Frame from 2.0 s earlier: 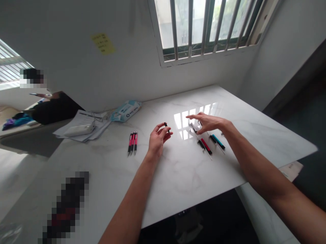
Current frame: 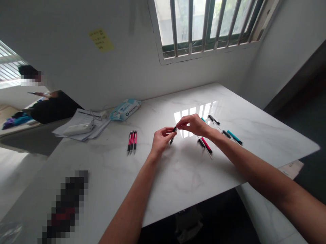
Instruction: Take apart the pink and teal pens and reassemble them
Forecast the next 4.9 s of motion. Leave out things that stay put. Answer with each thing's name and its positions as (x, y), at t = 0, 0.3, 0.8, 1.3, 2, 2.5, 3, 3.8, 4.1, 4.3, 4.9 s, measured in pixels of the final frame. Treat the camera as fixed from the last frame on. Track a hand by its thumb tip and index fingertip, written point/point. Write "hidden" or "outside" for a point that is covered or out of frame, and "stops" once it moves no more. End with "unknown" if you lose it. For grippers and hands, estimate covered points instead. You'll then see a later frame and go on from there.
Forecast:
white pen barrel with black grip: (172, 138) (172, 138) (170, 137) (173, 138) (175, 138) (173, 136) (169, 135) (170, 136) (172, 137) (173, 137) (164, 130)
black upper section of the white pen: (174, 130) (174, 131) (172, 129) (174, 130) (175, 131) (172, 128) (168, 127) (169, 129) (172, 129) (172, 129) (165, 127)
thin ink refill of the white pen: hidden hidden (192, 125) (185, 117) (179, 117) (191, 122) (192, 154) (179, 114) (179, 115) (175, 120) (169, 122)
left hand: (179, 131)/(176, 130) (179, 132)/(176, 130) (177, 131)/(175, 128) (179, 133)/(176, 130) (181, 133)/(178, 130) (179, 130)/(176, 128) (175, 129)/(171, 125) (175, 129)/(171, 127) (178, 131)/(175, 128) (177, 130)/(174, 128) (169, 128)/(166, 125)
right hand: (177, 128)/(176, 128) (178, 128)/(175, 129) (196, 131)/(197, 128) (186, 120)/(185, 118) (178, 124)/(179, 122) (193, 129)/(192, 130) (199, 152)/(201, 156) (178, 119)/(179, 118) (175, 119)/(177, 118) (174, 126)/(174, 123) (181, 122)/(179, 122)

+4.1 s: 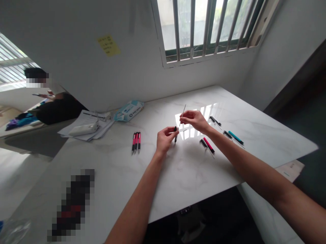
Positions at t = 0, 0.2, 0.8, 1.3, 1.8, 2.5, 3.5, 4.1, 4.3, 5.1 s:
white pen barrel with black grip: (176, 137) (176, 137) (167, 130) (169, 131) (169, 131) (169, 131) (172, 132) stops
black upper section of the white pen: (175, 129) (175, 129) (168, 127) (172, 128) (172, 129) (187, 113) (181, 128) stops
thin ink refill of the white pen: (182, 115) (178, 120) (173, 123) (177, 124) (177, 125) (175, 124) hidden hidden hidden hidden
left hand: (181, 131)/(178, 129) (181, 130)/(177, 128) (173, 128)/(169, 126) (174, 130)/(173, 128) (176, 130)/(174, 128) (173, 130)/(172, 127) (175, 133)/(177, 130) stops
right hand: (179, 119)/(180, 119) (177, 126)/(177, 124) (183, 123)/(182, 123) (184, 117)/(185, 112) (182, 120)/(182, 115) (187, 113)/(186, 112) (179, 130)/(178, 128) (180, 128)/(181, 129) (180, 128)/(183, 130) (181, 127)/(184, 130)

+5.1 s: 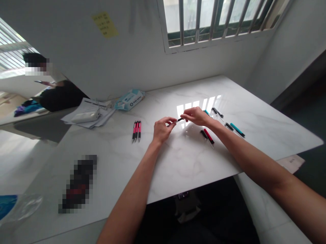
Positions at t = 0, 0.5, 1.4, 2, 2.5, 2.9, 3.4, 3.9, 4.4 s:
white pen barrel with black grip: (172, 123) (172, 123) (173, 125) (161, 128) (144, 130) stops
black upper section of the teal pen: (204, 115) (204, 115) (204, 115) (204, 115) (204, 115) (204, 115) (204, 114) (204, 113) (186, 113)
left hand: (175, 123)/(177, 121) (175, 123)/(176, 121) (169, 120)/(171, 116) (130, 131)/(129, 129) (133, 133)/(134, 129) (133, 132)/(133, 128) (132, 129)/(132, 126) (142, 125)/(144, 122) (179, 115)/(178, 114)
right hand: (180, 117)/(183, 120) (180, 120)/(182, 120) (179, 126)/(177, 125) (169, 134)/(163, 127) (144, 139)/(145, 131) (142, 139)/(142, 132) (197, 113)/(187, 99) (207, 117)/(198, 106) (188, 118)/(181, 105)

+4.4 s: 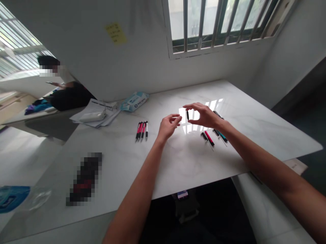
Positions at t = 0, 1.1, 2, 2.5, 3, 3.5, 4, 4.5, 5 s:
black upper section of the teal pen: (187, 115) (174, 121) (179, 123) (178, 124) (179, 124) (179, 124) stops
left hand: (181, 117)/(180, 116) (178, 122)/(177, 120) (182, 124)/(181, 123) (182, 124)/(181, 123) (182, 125)/(182, 124) (183, 124)/(182, 124) (183, 125)/(182, 124) (181, 123)/(179, 122) (182, 123)/(180, 121)
right hand: (189, 120)/(183, 108) (197, 112)/(196, 109) (183, 122)/(183, 118) (183, 122)/(183, 119) (183, 123)/(182, 121) (183, 123)/(182, 122) (183, 124)/(184, 125) (179, 121)/(180, 122) (183, 122)/(182, 121)

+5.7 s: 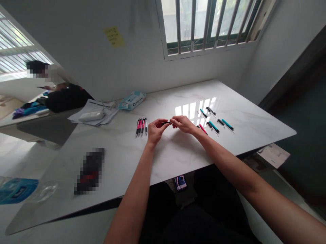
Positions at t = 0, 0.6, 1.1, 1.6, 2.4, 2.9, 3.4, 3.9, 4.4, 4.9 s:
teal pen barrel with black grip: (203, 113) (203, 113) (203, 113) (180, 111) (164, 123) (164, 124) (166, 125) (169, 126) stops
black upper section of the teal pen: (167, 122) (159, 117) (159, 118) (160, 118) (159, 119) (159, 120) (163, 120) (167, 123) stops
left hand: (170, 123)/(168, 121) (161, 118)/(159, 116) (164, 120)/(160, 117) (166, 121)/(161, 119) (165, 121)/(161, 118) (165, 121)/(162, 119) (168, 123)/(165, 120) (172, 125)/(170, 121) stops
right hand: (169, 120)/(171, 126) (172, 118)/(175, 119) (204, 114)/(204, 111) (182, 113)/(180, 112) (191, 111)/(190, 110) (199, 114)/(198, 114) (176, 117)/(176, 116) (170, 122)/(172, 121) (171, 120)/(169, 118) (170, 119)/(171, 117)

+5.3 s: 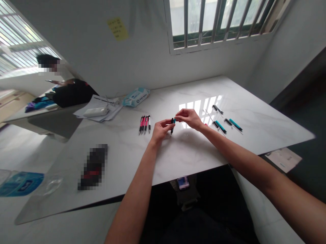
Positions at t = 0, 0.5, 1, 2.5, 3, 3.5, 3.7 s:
thin ink refill of the teal pen: (209, 115) (209, 115) hidden (186, 104) (180, 113) (174, 111) (172, 110)
left hand: (177, 124)/(175, 120) (177, 124)/(175, 120) (174, 122)/(172, 118) (178, 125)/(176, 121) (179, 125)/(177, 121) (175, 122)/(172, 118) (173, 121)/(169, 117)
right hand: (175, 118)/(177, 117) (174, 118)/(175, 117) (183, 113)/(181, 113) (183, 105)/(182, 106) (178, 118)/(177, 119) (201, 111)/(200, 109) (201, 110)/(198, 110)

